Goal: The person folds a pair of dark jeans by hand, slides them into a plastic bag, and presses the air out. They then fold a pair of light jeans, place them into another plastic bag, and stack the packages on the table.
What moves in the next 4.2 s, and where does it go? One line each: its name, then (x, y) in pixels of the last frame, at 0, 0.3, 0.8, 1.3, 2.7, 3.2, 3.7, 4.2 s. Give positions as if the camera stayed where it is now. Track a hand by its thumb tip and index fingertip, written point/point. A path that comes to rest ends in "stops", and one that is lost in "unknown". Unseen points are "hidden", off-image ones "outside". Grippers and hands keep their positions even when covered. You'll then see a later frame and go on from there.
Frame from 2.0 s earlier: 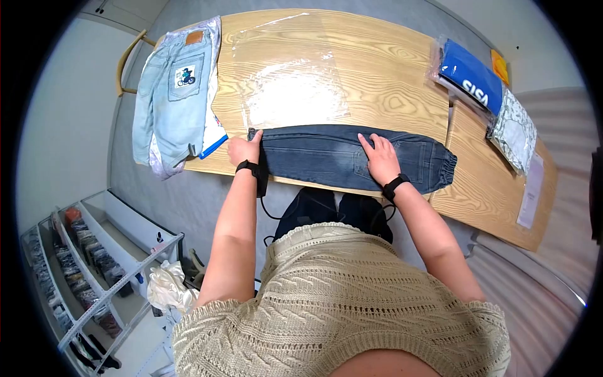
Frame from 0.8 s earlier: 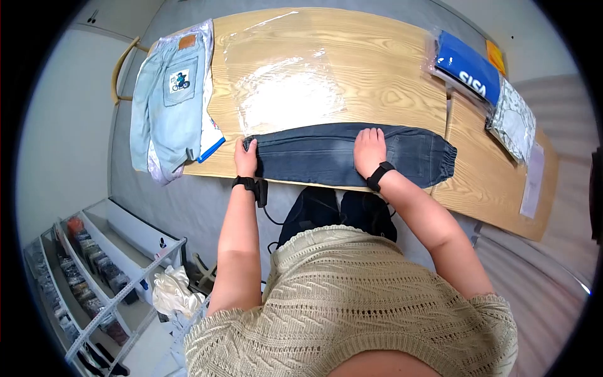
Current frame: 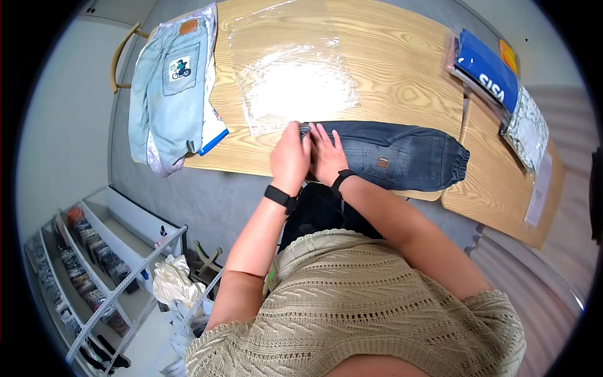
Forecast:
dark jeans: (372, 156) (383, 154) (396, 151) (396, 151) (391, 158) (377, 156) (358, 137) (354, 141)
left hand: (307, 131)/(298, 125) (336, 132)/(328, 129) (354, 152)/(346, 133) (334, 182)/(341, 160) (337, 166)/(338, 135) (344, 163)/(347, 137) (336, 160)/(339, 143) (329, 162)/(331, 142)
right hand: (305, 157)/(307, 130) (316, 163)/(314, 143) (350, 134)/(356, 129) (347, 134)/(355, 124) (457, 160)/(454, 158) (419, 157)/(431, 150) (347, 185)/(334, 146) (352, 175)/(344, 144)

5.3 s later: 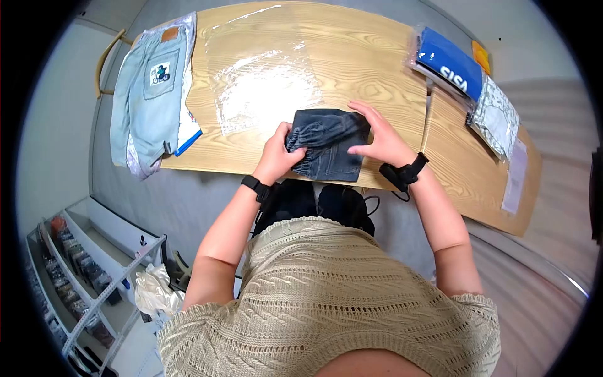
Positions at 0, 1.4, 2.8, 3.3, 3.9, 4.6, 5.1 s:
dark jeans: (329, 144) (335, 140) (327, 142) (329, 121) (324, 116) (321, 107) (322, 105)
clear plastic bag: (262, 72) (262, 72) (293, 67) (295, 61) (294, 65) (287, 66) (291, 76)
left hand: (305, 145)/(295, 130) (275, 132)/(273, 107) (284, 121)/(296, 95) (284, 134)/(299, 115) (277, 135)/(269, 125) (282, 137)/(275, 126) (286, 137)/(283, 131)
right hand: (351, 148)/(349, 106) (363, 138)/(351, 122) (345, 121)/(329, 129) (350, 102)/(335, 110) (346, 110)/(337, 109) (336, 107)/(340, 97) (338, 102)/(337, 93)

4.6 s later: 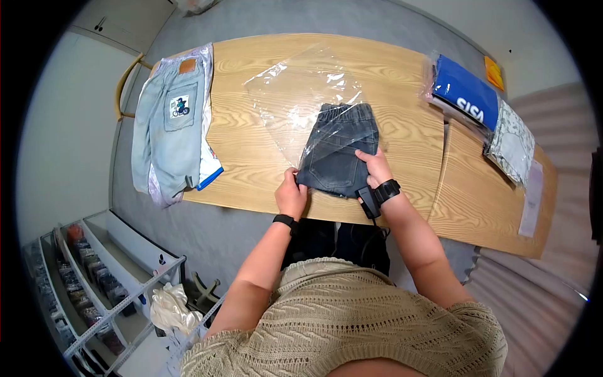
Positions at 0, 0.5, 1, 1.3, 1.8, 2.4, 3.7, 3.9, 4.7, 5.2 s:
dark jeans: (339, 150) (341, 148) (338, 133) (343, 126) (323, 105) (309, 90) (309, 90) (320, 131) (367, 145) (365, 162)
clear plastic bag: (305, 106) (309, 116) (324, 122) (340, 128) (330, 125) (320, 119) (326, 158) (324, 154) (373, 134) (369, 162)
left hand: (302, 179)/(294, 168) (306, 180)/(303, 173) (310, 180)/(306, 179) (322, 186)/(318, 185) (315, 190)/(309, 192) (305, 186)/(298, 189) (276, 178)/(282, 161) (285, 177)/(296, 161) (309, 119)/(323, 131) (323, 164)/(330, 176)
right hand: (355, 149)/(358, 138) (356, 144)/(355, 134) (354, 134)/(358, 125) (356, 130)/(360, 124) (335, 111)/(325, 107) (342, 127)/(351, 115) (382, 163)/(371, 148) (372, 167)/(360, 155) (450, 138)/(432, 148) (418, 179)/(406, 190)

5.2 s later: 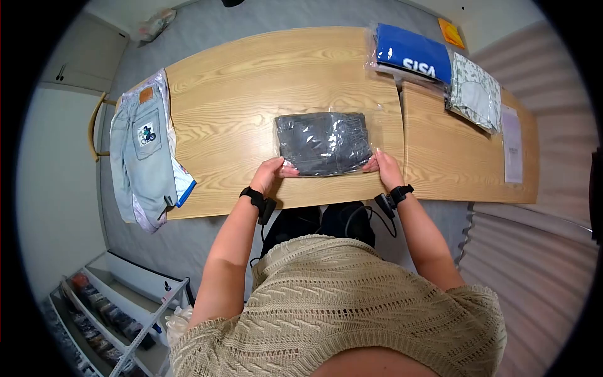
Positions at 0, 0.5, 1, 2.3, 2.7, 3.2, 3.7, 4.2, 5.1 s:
left hand: (281, 154)/(292, 164) (280, 148)/(286, 160) (281, 149)/(285, 162) (324, 152)/(318, 126) (324, 151)/(319, 126) (320, 152)/(320, 130) (320, 153)/(317, 128) (302, 144)/(301, 126) (291, 166)/(297, 150)
right hand: (378, 146)/(370, 160) (383, 141)/(377, 156) (382, 145)/(380, 154) (327, 139)/(326, 118) (327, 138)/(326, 117) (325, 147)/(322, 128) (324, 147)/(321, 127) (386, 140)/(387, 124) (368, 162)/(369, 141)

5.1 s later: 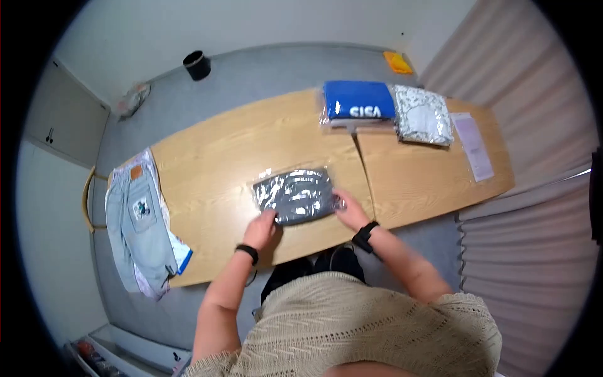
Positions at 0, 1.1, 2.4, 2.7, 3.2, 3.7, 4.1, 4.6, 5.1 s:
dark jeans: (295, 196) (286, 202) (292, 202) (293, 200) (292, 202) (295, 206) (303, 202) (375, 164) (368, 85)
clear plastic bag: (295, 194) (286, 202) (292, 204) (292, 202) (292, 204) (295, 208) (304, 203) (375, 165) (369, 87)
left hand: (273, 225)/(275, 210) (248, 219)/(242, 219) (293, 209)/(290, 188) unknown
right hand: (337, 208)/(333, 189) (324, 198)/(323, 182) (303, 206)/(295, 189) (303, 205)/(295, 189) (305, 204)/(295, 186) (326, 206)/(327, 206) (338, 202)/(336, 199) (413, 172)/(409, 166) (402, 94)/(399, 91)

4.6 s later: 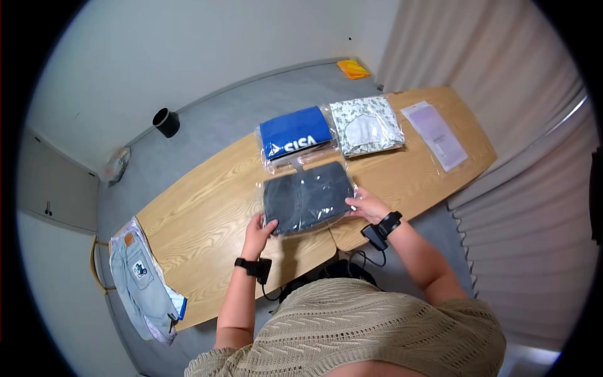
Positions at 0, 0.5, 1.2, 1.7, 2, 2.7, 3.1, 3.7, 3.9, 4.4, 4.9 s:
dark jeans: (308, 198) (293, 118) (290, 130) stops
clear plastic bag: (308, 199) (294, 120) (291, 132) stops
light blue jeans with motorcycle patch: (138, 283) (138, 283) (138, 283) (140, 289) (139, 288) (214, 266) (240, 256) (351, 255) (430, 265) (460, 291) (463, 266)
left hand: (275, 218)/(270, 212) (265, 137)/(255, 133) (202, 221)/(195, 218) (172, 315)/(167, 323) (161, 310)/(154, 311) (200, 259)/(199, 251) (207, 255)/(199, 255) (341, 247)/(343, 236) (431, 261)/(440, 252) (485, 291)/(493, 288) (466, 260)/(461, 243)
right hand: (346, 196)/(344, 190) (326, 116)/(325, 113) (351, 133)/(349, 132) (290, 173)/(289, 170) (248, 188)/(247, 187) (246, 244)/(245, 236) (271, 244)/(272, 235) (409, 242)/(403, 236) (460, 261)/(474, 248) (479, 284)/(481, 261) (503, 277)/(507, 262)

